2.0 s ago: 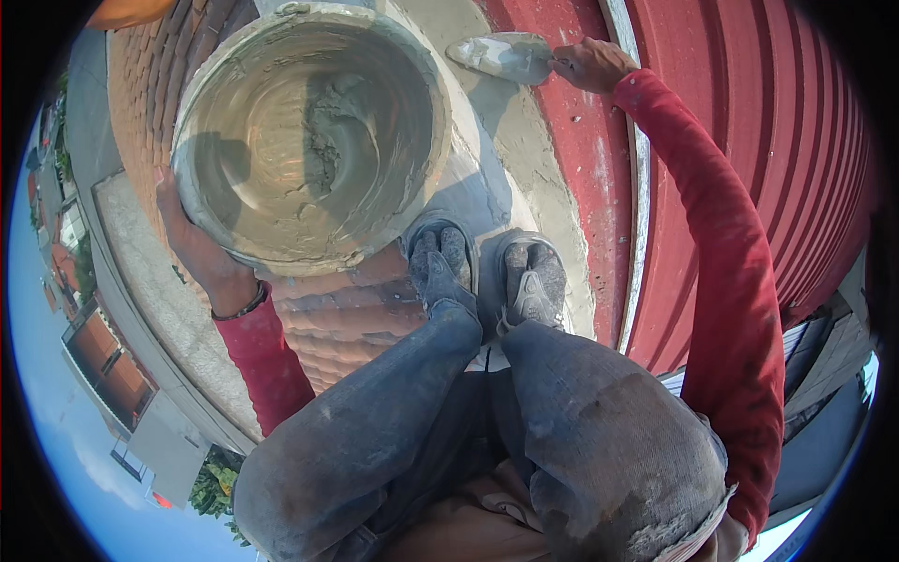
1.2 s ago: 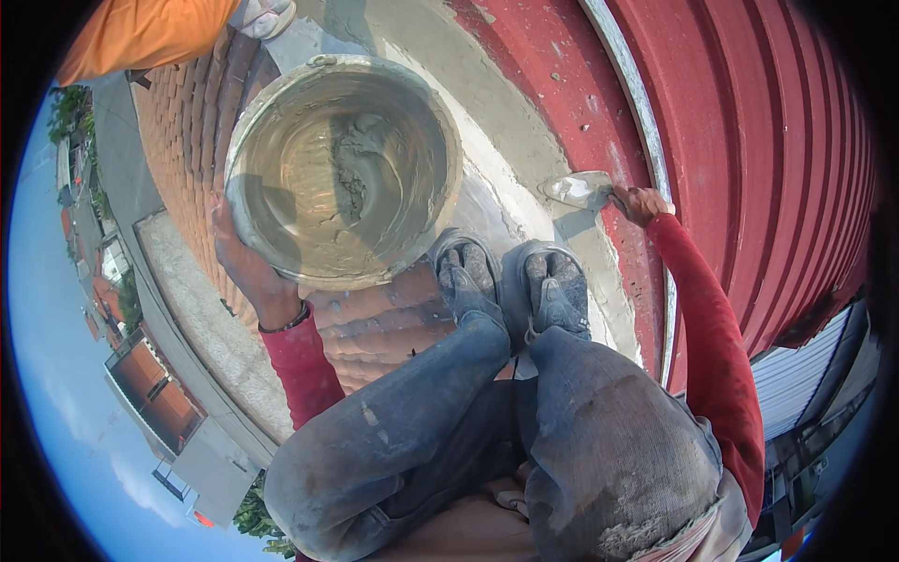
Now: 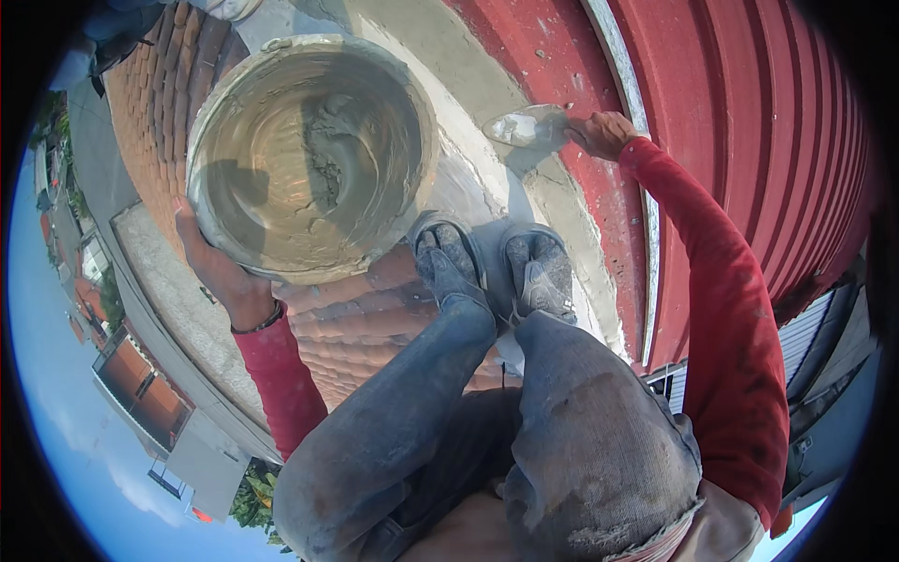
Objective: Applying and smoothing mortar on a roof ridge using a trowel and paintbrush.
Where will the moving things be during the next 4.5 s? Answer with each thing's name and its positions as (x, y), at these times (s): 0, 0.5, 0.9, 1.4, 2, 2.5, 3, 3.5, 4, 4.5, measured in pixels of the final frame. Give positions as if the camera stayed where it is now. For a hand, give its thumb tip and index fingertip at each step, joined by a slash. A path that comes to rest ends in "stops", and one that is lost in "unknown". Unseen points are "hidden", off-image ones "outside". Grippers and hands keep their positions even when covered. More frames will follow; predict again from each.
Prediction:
round mortar bucket: (312, 159) (322, 169) (392, 243) (501, 312) (414, 283) (405, 282) (402, 281) stops
metal trowel with wooden handle: (542, 128) (599, 196) (552, 211) (510, 273) (604, 269) (590, 228) (580, 163) (574, 162) (609, 235) (578, 153)
left hand: (178, 208)/(207, 169) (198, 197)/(221, 166) (267, 234)/(303, 204) (435, 301)/(438, 267) (295, 331)/(309, 287) (290, 330)/(299, 288) (284, 321)/(292, 279) (275, 318)/(286, 281) stops
right hand: (571, 132)/(574, 125) (626, 205)/(630, 196) (614, 243)/(621, 226) (543, 282)/(556, 259) (628, 297)/(632, 314) (607, 249)/(610, 239) (607, 153)/(607, 143) (603, 165)/(607, 157) (632, 237)/(637, 229) (605, 146)/(607, 136)

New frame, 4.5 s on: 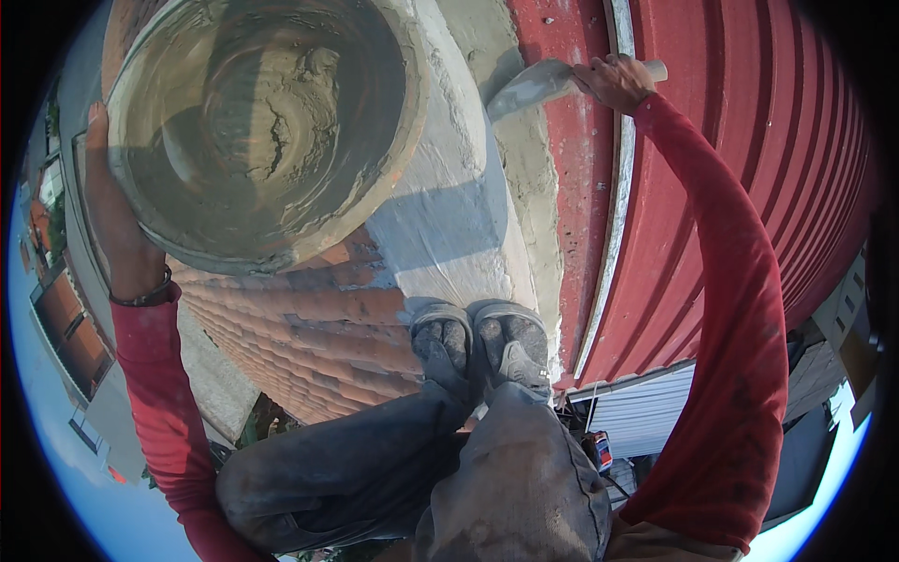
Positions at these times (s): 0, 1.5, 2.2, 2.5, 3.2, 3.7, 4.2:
metal trowel with wooden handle: (548, 83) (512, 66) (566, 148) (553, 106) (600, 134) (546, 122) (536, 52)
left hand: (102, 116)/(141, 87) (106, 119)/(145, 89) (104, 122)/(142, 92) (102, 149)/(138, 116) (106, 137)/(144, 104) (100, 150)/(128, 118) (106, 146)/(135, 114)
right hand: (582, 79)/(586, 71) (545, 96)/(546, 87) (599, 159)/(594, 144) (589, 128)/(590, 114) (627, 142)/(627, 130) (583, 133)/(586, 124) (578, 52)/(572, 38)

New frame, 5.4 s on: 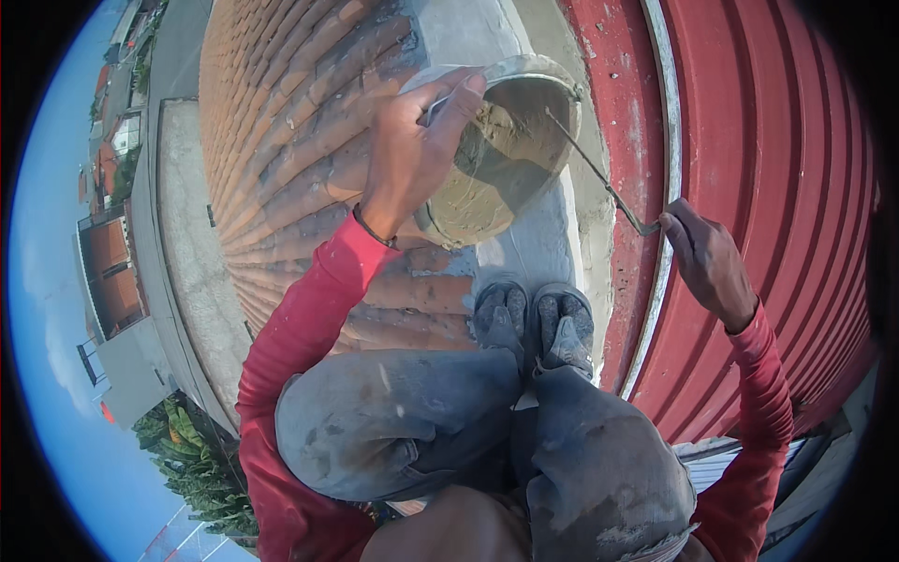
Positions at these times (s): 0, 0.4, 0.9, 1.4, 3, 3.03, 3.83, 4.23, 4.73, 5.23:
round mortar bucket: (494, 149) (520, 156) (496, 137) (455, 128) (444, 226) (428, 226) (431, 230) (416, 220) hidden hidden
metal trowel with wooden handle: (612, 194) (535, 194) (553, 272) (738, 279) (712, 97) (708, 102) (725, 142) (729, 163) (766, 293) (773, 317)
left hand: (481, 77)/(469, 87) (517, 87)/(503, 97) (418, 72)/(429, 75) (341, 136)/(375, 118) (496, 290)/(480, 280) (494, 287)/(476, 277) (495, 288)/(486, 275) (504, 271)/(467, 267) (540, 327)/(494, 323) (534, 322)/(482, 328)
right hand: (667, 218)/(673, 221) (572, 203)/(578, 199) (602, 292)/(597, 331) (750, 318)/(730, 347) (694, 113)/(697, 125) (695, 118)/(698, 129) (715, 168)/(714, 174) (717, 187)/(718, 192) (762, 244)/(763, 251) (764, 318)/(760, 323)

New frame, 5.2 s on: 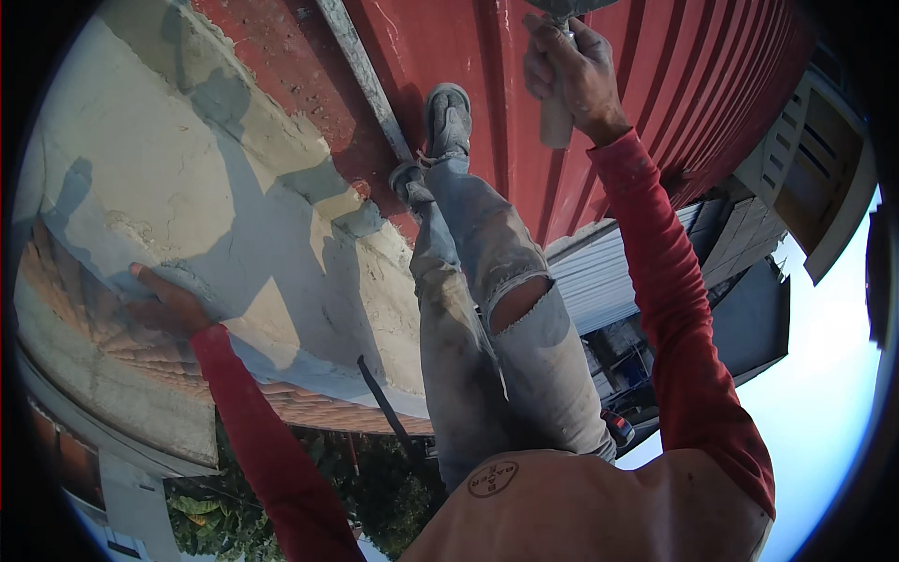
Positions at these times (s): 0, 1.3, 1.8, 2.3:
metal trowel with wooden handle: (562, 17) (271, 73) (284, 91) (215, 15)
left hand: (135, 261)/(129, 294) (205, 326)/(174, 334) (207, 315)/(172, 336) (208, 313)/(172, 333)
right hand: (536, 23)/(534, 37) (326, 86)/(332, 83) (325, 97)/(324, 81) outside

